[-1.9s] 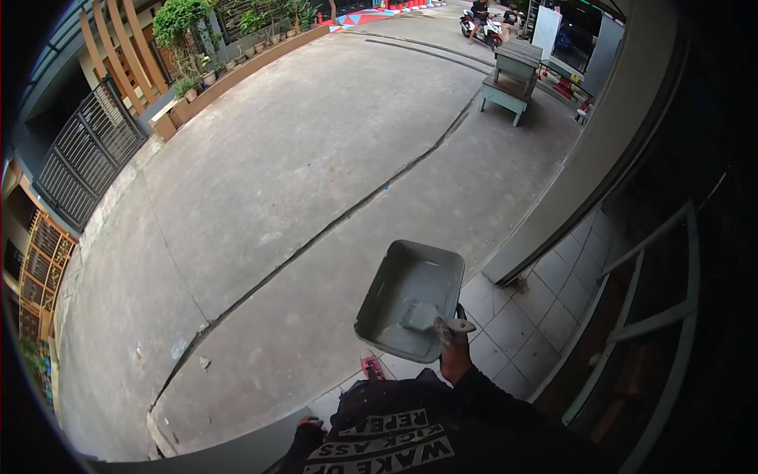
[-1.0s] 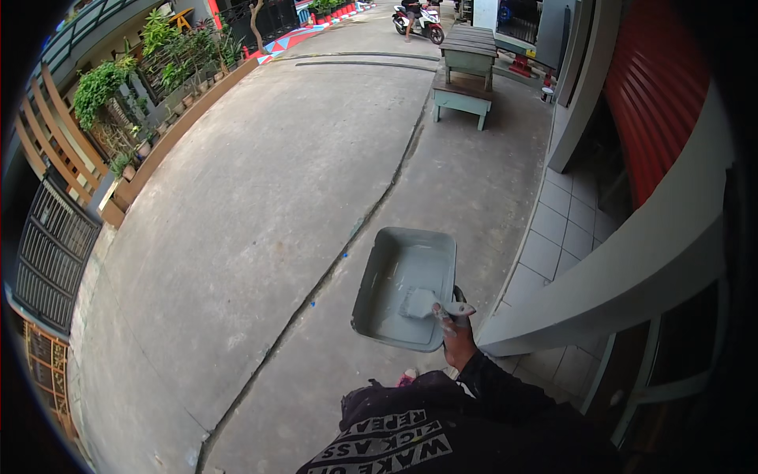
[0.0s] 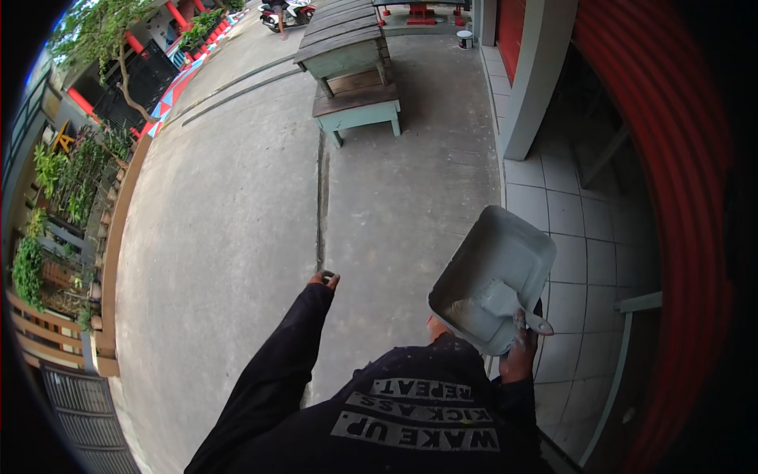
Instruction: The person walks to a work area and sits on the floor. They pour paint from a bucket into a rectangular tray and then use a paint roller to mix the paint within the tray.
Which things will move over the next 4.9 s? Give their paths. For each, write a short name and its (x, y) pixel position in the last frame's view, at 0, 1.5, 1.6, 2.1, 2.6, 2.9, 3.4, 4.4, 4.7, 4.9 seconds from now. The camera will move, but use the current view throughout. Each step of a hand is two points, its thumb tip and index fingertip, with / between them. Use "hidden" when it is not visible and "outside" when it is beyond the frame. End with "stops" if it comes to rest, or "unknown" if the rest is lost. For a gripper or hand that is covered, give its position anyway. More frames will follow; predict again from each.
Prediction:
grey rectangular paint tray: (493, 280) (473, 11) (465, 6) outside outside outside outside (439, 15) (431, 23) (436, 34)
paint-covered brush: (507, 305) outside outside outside outside outside outside (437, 6) (430, 14) (435, 25)
left hand: (339, 276)/(331, 277) (411, 103)/(406, 108) (408, 104)/(403, 110) (407, 52)/(403, 55) (410, 35)/(406, 37) (414, 32)/(410, 37) (409, 11)/(408, 11) (441, 5)/(445, 5) (455, 2)/outside (457, 8)/(461, 5)
right hand: (521, 312)/(524, 300) (485, 12)/(488, 16) (478, 6)/(481, 10) outside/(463, 1) outside outside outside (427, 9)/(430, 12) (421, 17)/(423, 19) (426, 28)/(427, 30)

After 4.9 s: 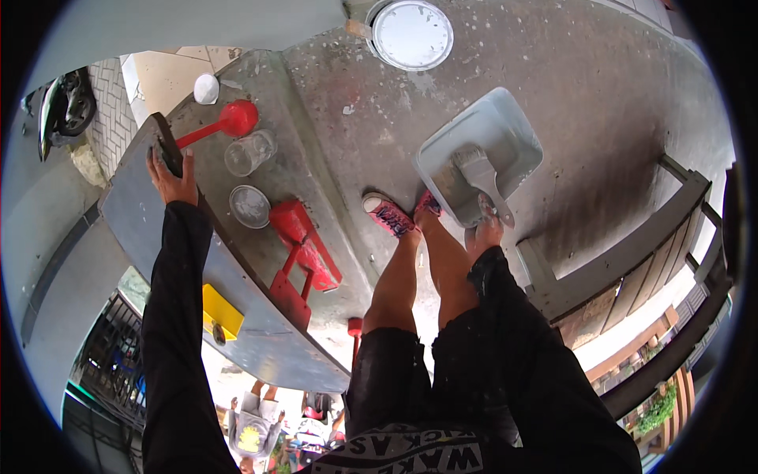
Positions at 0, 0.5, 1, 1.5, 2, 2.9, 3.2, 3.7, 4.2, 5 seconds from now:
grey rectangular paint tray: (480, 156) (494, 69) (486, 66) (448, 88) (427, 97) (413, 111) stops
paint-covered brush: (482, 177) (492, 79) (479, 78) (445, 103) (415, 114) (397, 128) stops
round white bucket lid: (413, 34) (413, 34) (413, 34) (413, 34) (413, 34) (413, 34) (415, 31) (419, 28) (427, 23) (492, 80)
left hand: (187, 150)/(156, 146) (182, 146)/(153, 140) (182, 160)/(150, 155) (190, 139)/(151, 136) (157, 105)/(134, 119) (205, 56)/(189, 36) (213, 61)/(196, 40) (218, 65)/(206, 45) (222, 67)/(211, 45) (225, 68)/(214, 45)
right hand: (475, 210)/(480, 199) (485, 114)/(491, 102) (473, 101)/(477, 99) (421, 134)/(427, 133) (391, 120)/(396, 112) (378, 137)/(381, 126) (446, 42)/(453, 29) (453, 34)/(455, 35) (475, 23)/(472, 18) (496, 43)/(503, 31)

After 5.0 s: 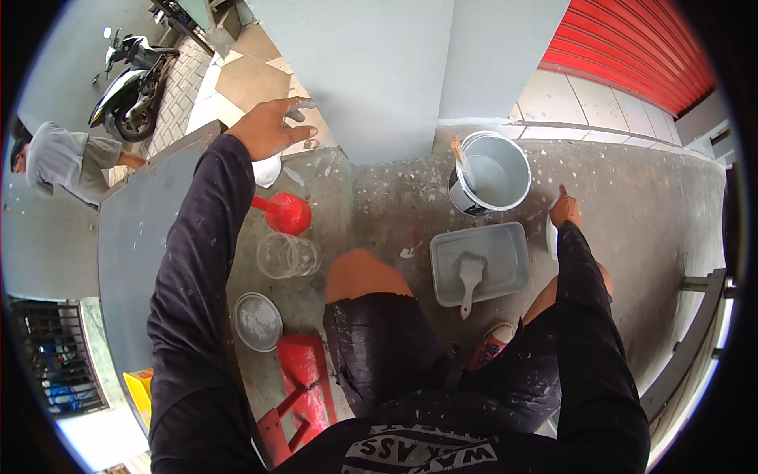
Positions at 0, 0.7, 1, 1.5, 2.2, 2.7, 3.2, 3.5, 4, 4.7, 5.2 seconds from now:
round white bucket lid: (552, 235) (536, 231) stops
wooden stir stick: (463, 161) (490, 157) (523, 178) (505, 174) (514, 165) (511, 166) (512, 163) (502, 177) (504, 177) (513, 169) (514, 171)
right hand: (556, 196)/(562, 183) (489, 162)/(496, 142) (525, 179)/(529, 164) (501, 180)/(501, 164) (512, 172)/(517, 157) (513, 169)/(518, 155) (513, 166)/(514, 153) (506, 172)/(503, 160) (507, 175)/(504, 161) (515, 160)/(525, 149) (515, 158)/(519, 151)

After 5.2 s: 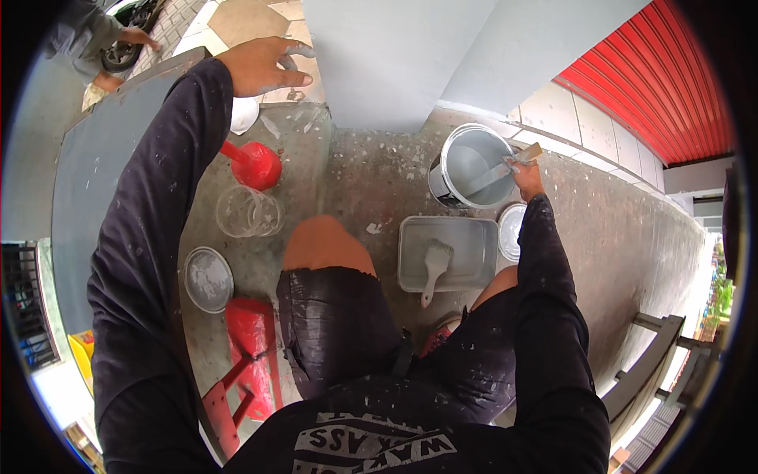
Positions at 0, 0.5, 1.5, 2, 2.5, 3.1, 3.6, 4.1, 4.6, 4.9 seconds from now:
paint bucket with black label: (473, 167) (476, 175) (500, 198) (471, 159) (478, 172) (471, 174) (482, 184) (487, 193) stops
wooden stir stick: (502, 171) (507, 172) (532, 202) (494, 176) (503, 176) (496, 168) (502, 183) (502, 206) (497, 217) (495, 218)
right hand: (504, 158)/(510, 152) (511, 167)/(515, 145) (531, 199)/(540, 173) (502, 168)/(522, 159) (504, 166)/(517, 158) (493, 159)/(497, 144) (501, 190)/(500, 157) (499, 212)/(494, 180) (493, 214)/(489, 186) (493, 214)/(488, 187)

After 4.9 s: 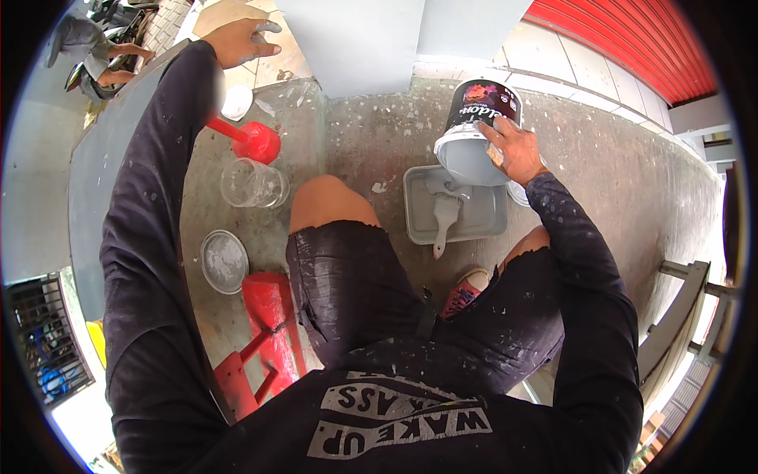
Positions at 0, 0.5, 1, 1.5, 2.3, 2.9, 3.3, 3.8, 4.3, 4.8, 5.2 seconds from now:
paint bucket with black label: (478, 134) (479, 133) (478, 140) (479, 138) (478, 137) (478, 139) (472, 137) (470, 122) (475, 108) (468, 109) (468, 109)
wooden stir stick: (495, 155) (495, 153) (500, 131) (502, 121) (502, 120) (501, 121) (492, 115) (482, 96) (487, 89) (481, 84) (481, 84)
right hand: (492, 152)/(481, 124) (493, 151)/(482, 122) (503, 143)/(491, 107) (505, 126)/(499, 99) (501, 125)/(497, 100) (502, 125)/(494, 101) (495, 126)/(482, 97) (490, 100)/(476, 80) (493, 82)/(495, 71) (528, 133)/(517, 139) (503, 121)/(488, 127)

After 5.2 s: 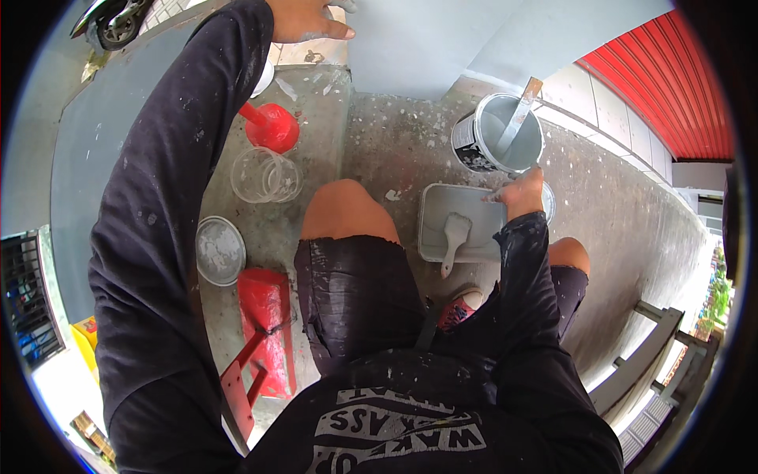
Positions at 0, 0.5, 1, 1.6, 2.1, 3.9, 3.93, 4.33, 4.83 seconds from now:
left hand: (346, 32)/(344, 8) (347, 34)/(345, 9) (355, 43)/(350, 14) (352, 43)/(348, 15) (353, 35)/(350, 7) (345, 35)/(345, 11) (340, 35)/(341, 11) (355, 35)/(354, 12) (365, 34)/(363, 9)
right hand: (532, 156)/(513, 156) (514, 137)/(481, 134) (492, 174)/(505, 158) (502, 182)/(510, 172) (509, 148)/(492, 149) (496, 192)/(506, 155) (490, 195)/(498, 155) (446, 184)/(454, 155) (293, 191)/(275, 185)

